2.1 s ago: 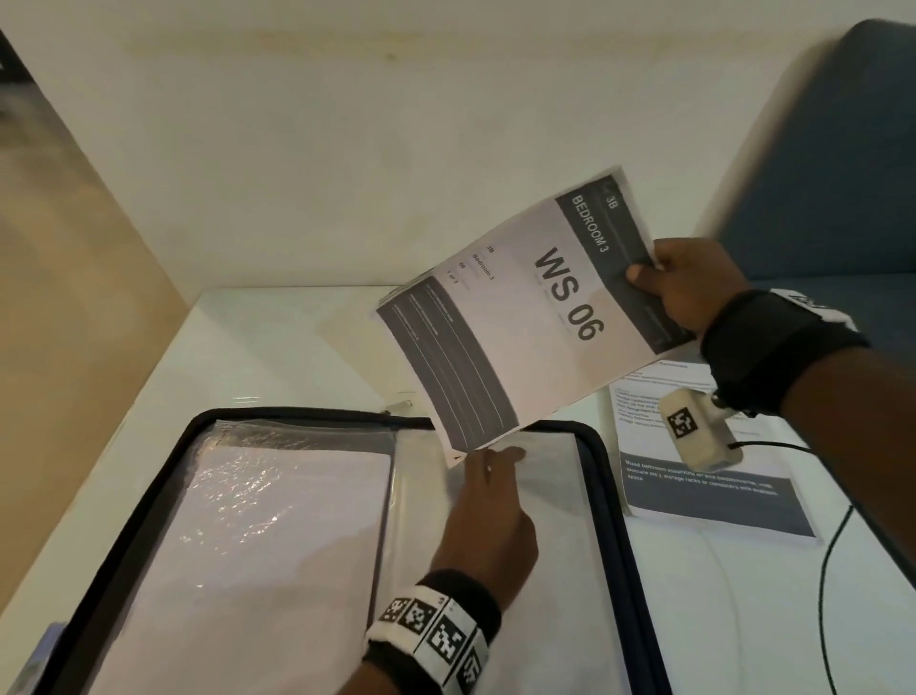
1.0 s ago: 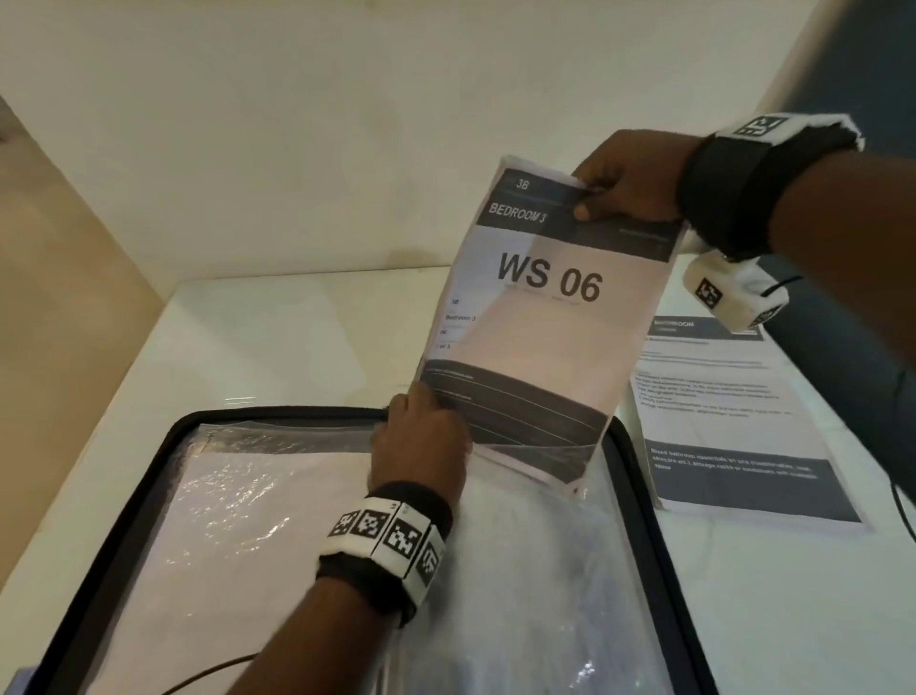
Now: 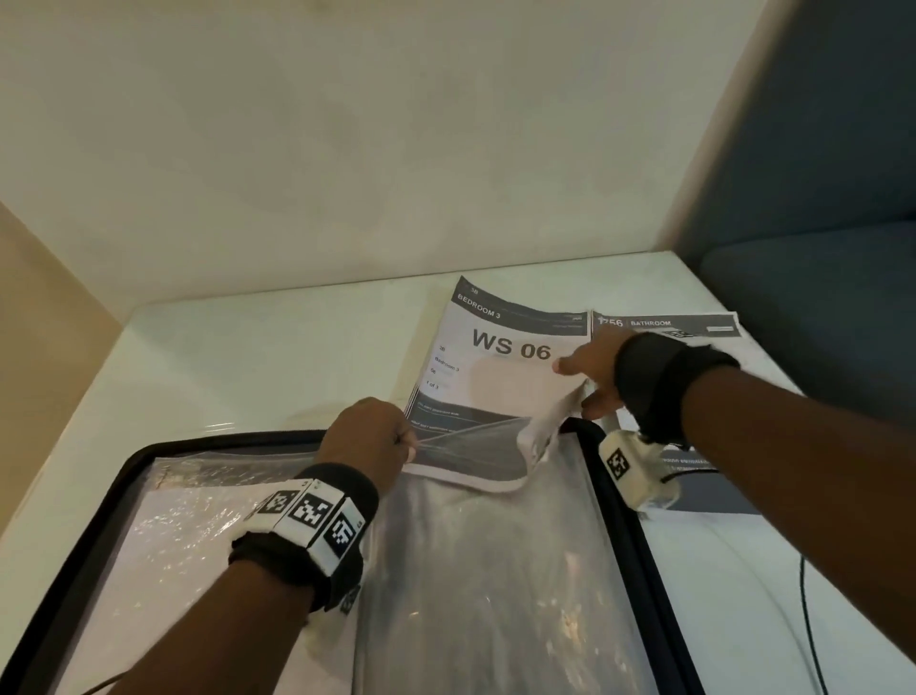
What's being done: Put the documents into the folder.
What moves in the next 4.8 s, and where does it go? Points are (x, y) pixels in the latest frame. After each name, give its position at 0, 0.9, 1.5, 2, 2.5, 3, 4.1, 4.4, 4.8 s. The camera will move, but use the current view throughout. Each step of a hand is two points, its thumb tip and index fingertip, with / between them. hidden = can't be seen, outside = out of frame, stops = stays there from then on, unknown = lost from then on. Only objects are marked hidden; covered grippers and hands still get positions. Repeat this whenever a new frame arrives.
WS 06 bedroom document: (498, 384) (453, 376) (469, 389) (476, 431) (481, 449) (475, 468) (488, 547) (491, 597) (497, 609)
left hand: (408, 442)/(415, 448) (395, 441)/(401, 446) (525, 408)/(523, 407) (531, 444)/(535, 446) (526, 416)/(534, 422) (457, 452)/(461, 451) (478, 446)/(485, 443) (474, 432)/(477, 434) (480, 441)/(481, 448)
right hand: (553, 369)/(571, 368) (516, 355)/(514, 331) (523, 381)/(523, 373) (530, 381)/(538, 405) (560, 396)/(549, 390) (530, 388)/(526, 385) (525, 376)/(506, 379) (531, 414)/(513, 423) (513, 482)/(526, 445)

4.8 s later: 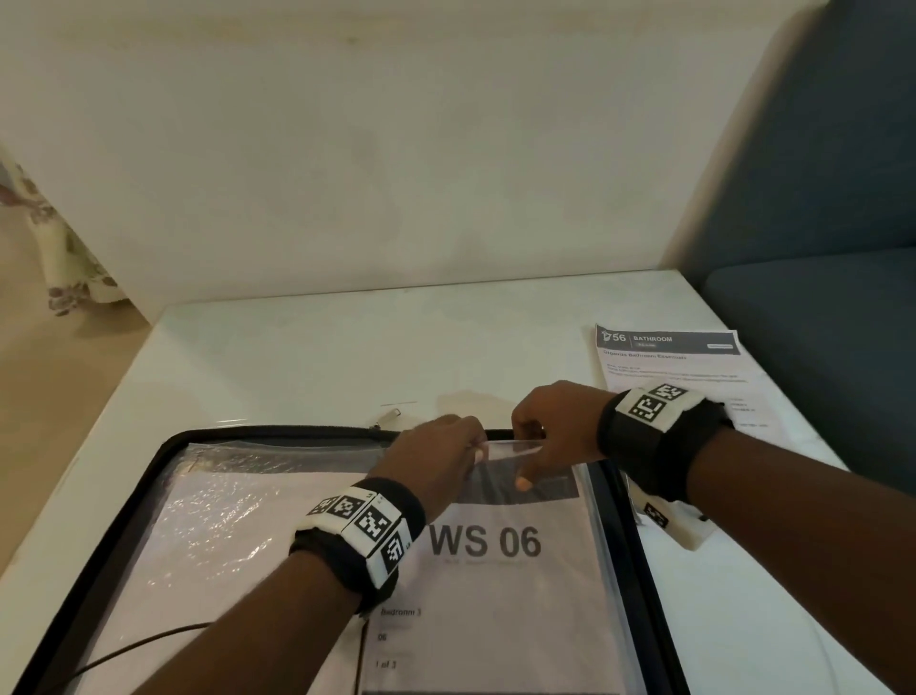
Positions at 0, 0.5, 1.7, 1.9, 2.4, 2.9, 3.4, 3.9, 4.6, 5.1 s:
WS 06 bedroom document: (494, 602) (488, 629) (487, 631) (495, 684) (495, 684) outside outside outside outside outside
left hand: (483, 444)/(485, 451) (471, 458)/(473, 457) (407, 466)/(436, 443) (431, 503)/(441, 445) outside outside outside outside outside (169, 619)/(145, 565)
right hand: (513, 483)/(527, 450) (516, 458)/(517, 458) (558, 456)/(543, 458) (561, 475)/(546, 437) outside outside outside outside outside outside/(429, 652)

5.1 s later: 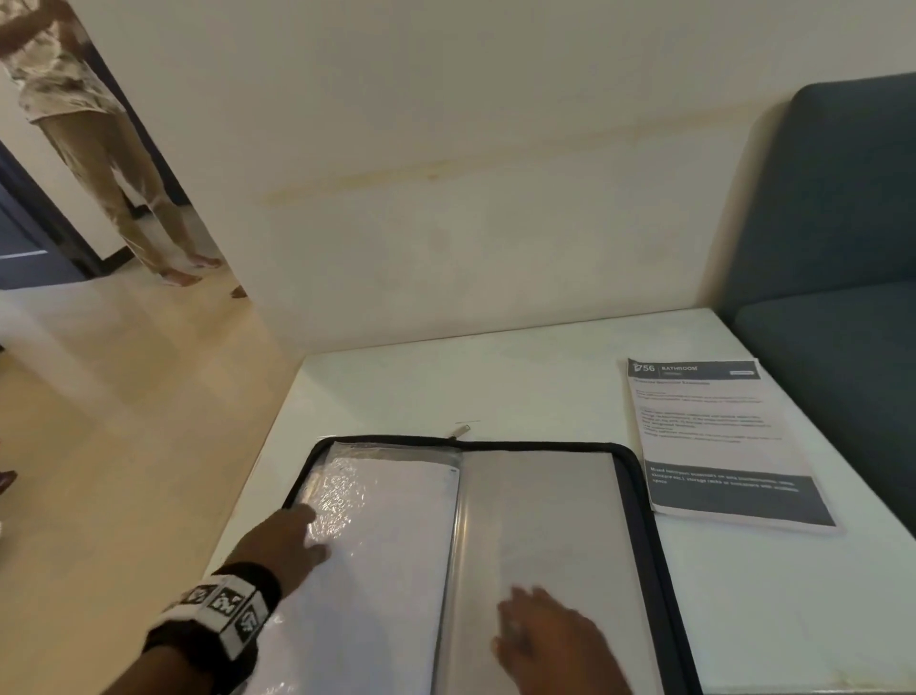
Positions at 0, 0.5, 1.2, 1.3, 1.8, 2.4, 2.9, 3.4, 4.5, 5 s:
756 bathroom document: (720, 438) (720, 438) (720, 438) (720, 438) (720, 438) (720, 438) (720, 438) (717, 440) (721, 404) (560, 466)
left hand: (332, 541)/(315, 513) (532, 555)/(503, 507) (523, 464)/(517, 469) (498, 442)/(503, 439) (525, 433)/(502, 458) (575, 427)/(578, 435) (629, 435)/(621, 413) (674, 448)/(641, 416) (687, 394)/(692, 397) (509, 491)/(514, 467)
right hand: (491, 620)/(488, 576) (561, 631)/(547, 543) (494, 590)/(488, 545) (509, 607)/(496, 549) (582, 577)/(549, 532) (621, 579)/(592, 543) (658, 533)/(668, 530) (796, 508)/(811, 501) (802, 489)/(802, 493) (634, 457)/(619, 433)

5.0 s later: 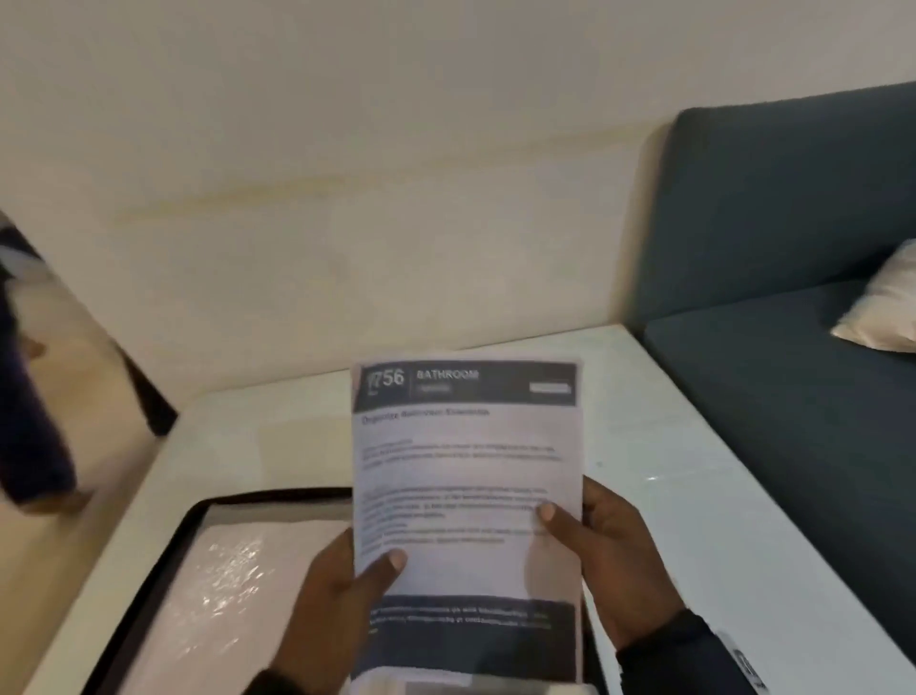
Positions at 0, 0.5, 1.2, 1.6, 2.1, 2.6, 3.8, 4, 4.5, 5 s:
756 bathroom document: (468, 519) (412, 529) (433, 518) (439, 526) (442, 535) (572, 496) (664, 439) (674, 434) (559, 380) (469, 372)
left hand: (404, 559)/(411, 527) (370, 573)/(378, 535) (393, 571)/(391, 555) (388, 574)/(390, 550) (384, 571)/(390, 549) (361, 541)/(368, 533) (407, 503)/(412, 508) (405, 500)/(421, 499) (484, 533)/(482, 497) (450, 524)/(461, 500)
right hand: (544, 506)/(528, 479) (456, 569)/(472, 516) (488, 553)/(482, 543) (520, 524)/(501, 512) (506, 525)/(500, 528) (621, 537)/(622, 560) (697, 500)/(689, 498) (705, 496)/(695, 493) (592, 428)/(589, 423) (507, 395)/(511, 388)

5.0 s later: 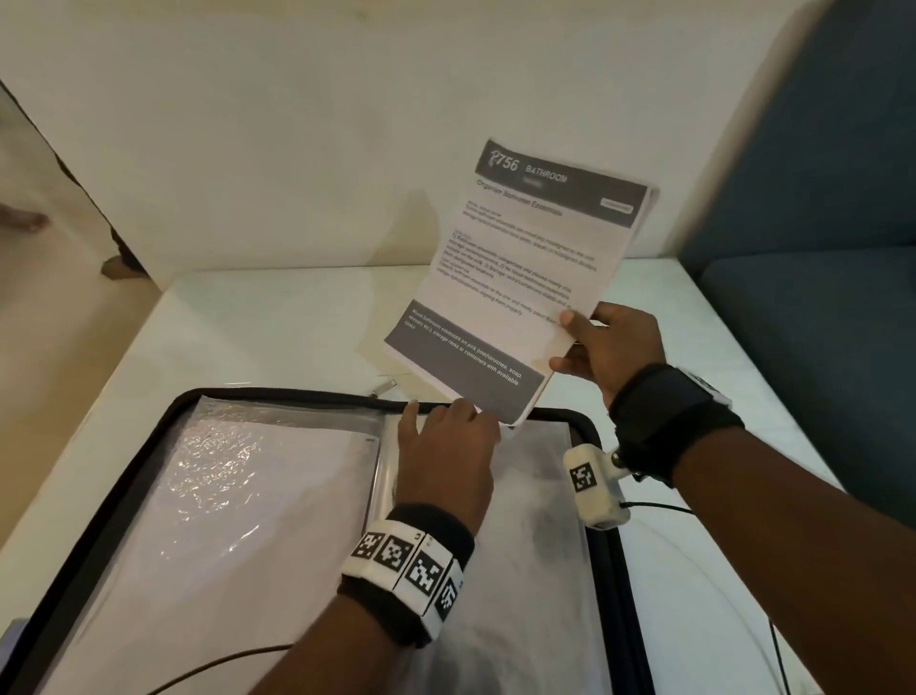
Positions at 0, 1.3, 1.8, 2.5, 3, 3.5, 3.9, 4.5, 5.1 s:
756 bathroom document: (518, 282) (505, 315) (494, 321) (490, 414) (489, 420) (487, 475) (489, 511) (483, 541) (472, 571)
left hand: (482, 451)/(496, 427) (399, 416)/(406, 421) (391, 419)/(398, 423) (475, 437)/(484, 438) (478, 427)/(488, 426) (487, 408)/(493, 413) (488, 405)/(495, 404) (490, 417)/(490, 428) (436, 428)/(432, 431)
right hand: (563, 314)/(565, 307) (563, 323)/(564, 335) (552, 325)/(564, 345) (541, 398)/(534, 395) (544, 336)/(555, 295) (534, 335)/(525, 346) (533, 384)/(517, 387) (530, 442)/(520, 442) (551, 430)/(546, 432)

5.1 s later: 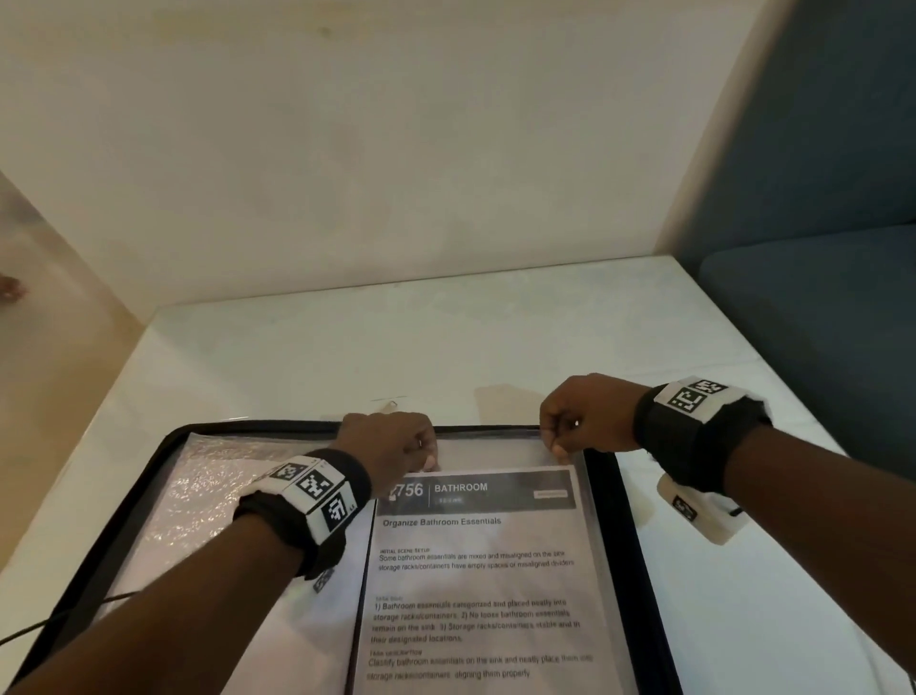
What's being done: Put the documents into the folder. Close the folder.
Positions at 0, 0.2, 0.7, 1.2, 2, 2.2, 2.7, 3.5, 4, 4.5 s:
756 bathroom document: (484, 609) (482, 608) (483, 648) (483, 648) (483, 648) (483, 648) (483, 648) (483, 648) (483, 648) hidden
black zip folder with clear sleeves: (361, 588) (361, 588) (361, 588) (361, 588) (361, 588) (361, 588) outside outside outside outside
left hand: (435, 453)/(430, 457) (403, 440)/(421, 457) (405, 448)/(429, 410) outside outside (194, 661)/(167, 625) (94, 637)/(34, 603) (352, 602)/(345, 527) outside/(510, 669) outside
right hand: (557, 448)/(552, 450) (550, 447)/(559, 448) (564, 417)/(557, 415) (686, 690)/outside outside outside outside/(674, 648) outside/(650, 620) (590, 670)/outside outside/(620, 595)

